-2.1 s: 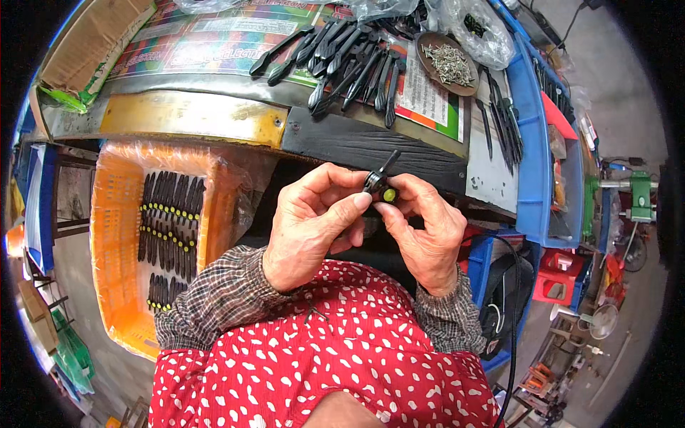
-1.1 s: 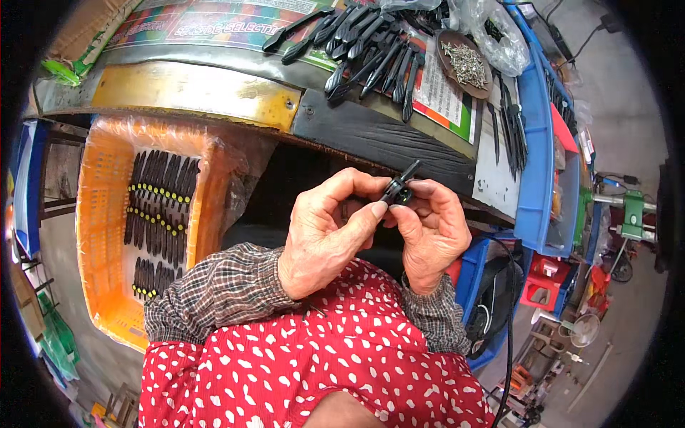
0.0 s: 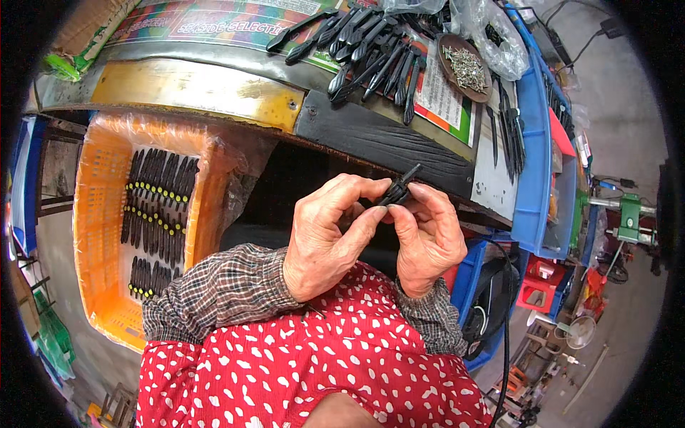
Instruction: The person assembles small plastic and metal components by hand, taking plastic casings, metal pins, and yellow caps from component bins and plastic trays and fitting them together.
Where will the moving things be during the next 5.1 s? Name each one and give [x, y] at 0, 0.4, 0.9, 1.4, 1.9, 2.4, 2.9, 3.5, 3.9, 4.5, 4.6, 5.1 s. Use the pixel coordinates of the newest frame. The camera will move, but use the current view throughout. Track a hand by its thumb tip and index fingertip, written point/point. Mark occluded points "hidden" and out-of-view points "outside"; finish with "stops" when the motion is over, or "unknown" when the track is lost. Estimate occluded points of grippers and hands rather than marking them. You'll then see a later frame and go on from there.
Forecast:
right hand: [390, 206]/[413, 187] [390, 203]/[412, 185] [387, 200]/[408, 185] [392, 192]/[403, 190] [395, 191]/[406, 188] [396, 200]/[418, 189] [390, 197]/[408, 187] [389, 193]/[402, 191] [380, 210]/[411, 156] [404, 202]/[429, 152] [395, 204]/[422, 153] [397, 202]/[433, 152]

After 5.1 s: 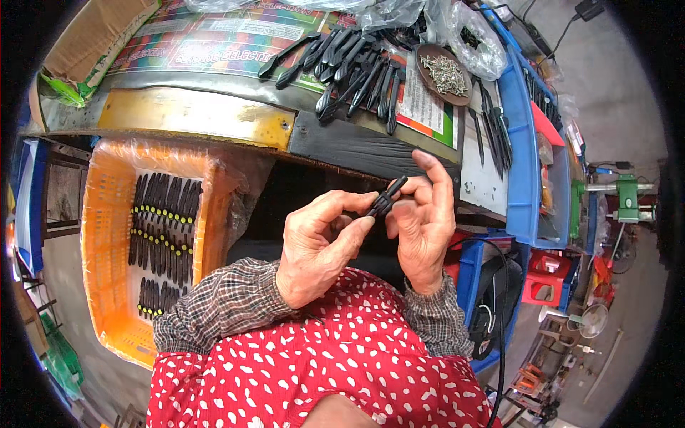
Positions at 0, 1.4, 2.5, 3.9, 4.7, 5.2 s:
left hand: [368, 224]/[374, 204] [364, 221]/[370, 199] [364, 220]/[370, 201] [365, 223]/[369, 195] [370, 228]/[374, 220] [370, 225]/[371, 223]
right hand: [388, 206]/[419, 157] [372, 197]/[384, 202] [369, 199]/[386, 198] [374, 201]/[388, 195] [398, 194]/[389, 194] [397, 194]/[389, 192]

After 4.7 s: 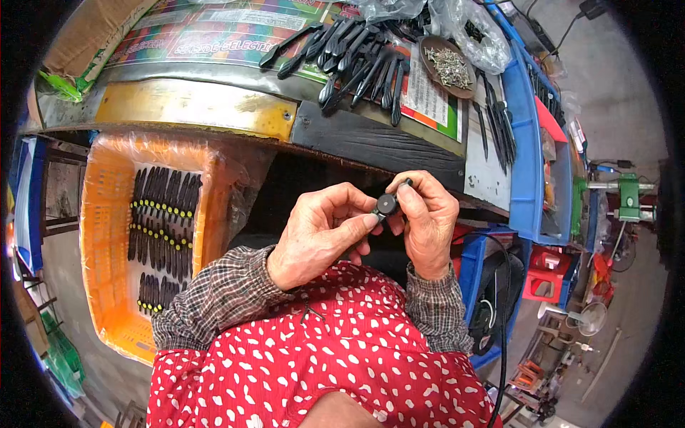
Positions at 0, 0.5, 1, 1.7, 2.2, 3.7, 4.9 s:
black plastic compass with yellow cap: [384, 207] [383, 206] [382, 207] [384, 204] [377, 209] [372, 190] [130, 264]
small round black cap tool: [387, 203] [386, 203] [385, 203] hidden hidden hidden [319, 189]
left hand: [373, 221]/[377, 212] [372, 218]/[373, 216] [374, 223]/[373, 214] [369, 213]/[375, 214] [362, 209]/[378, 219] [356, 214]/[360, 186] [135, 263]/[133, 265]
right hand: [401, 186]/[392, 186] [400, 186]/[391, 184] [399, 185]/[392, 186] [399, 186]/[393, 183] [403, 183]/[390, 188] [369, 198]/[379, 197] [319, 197]/[331, 197]

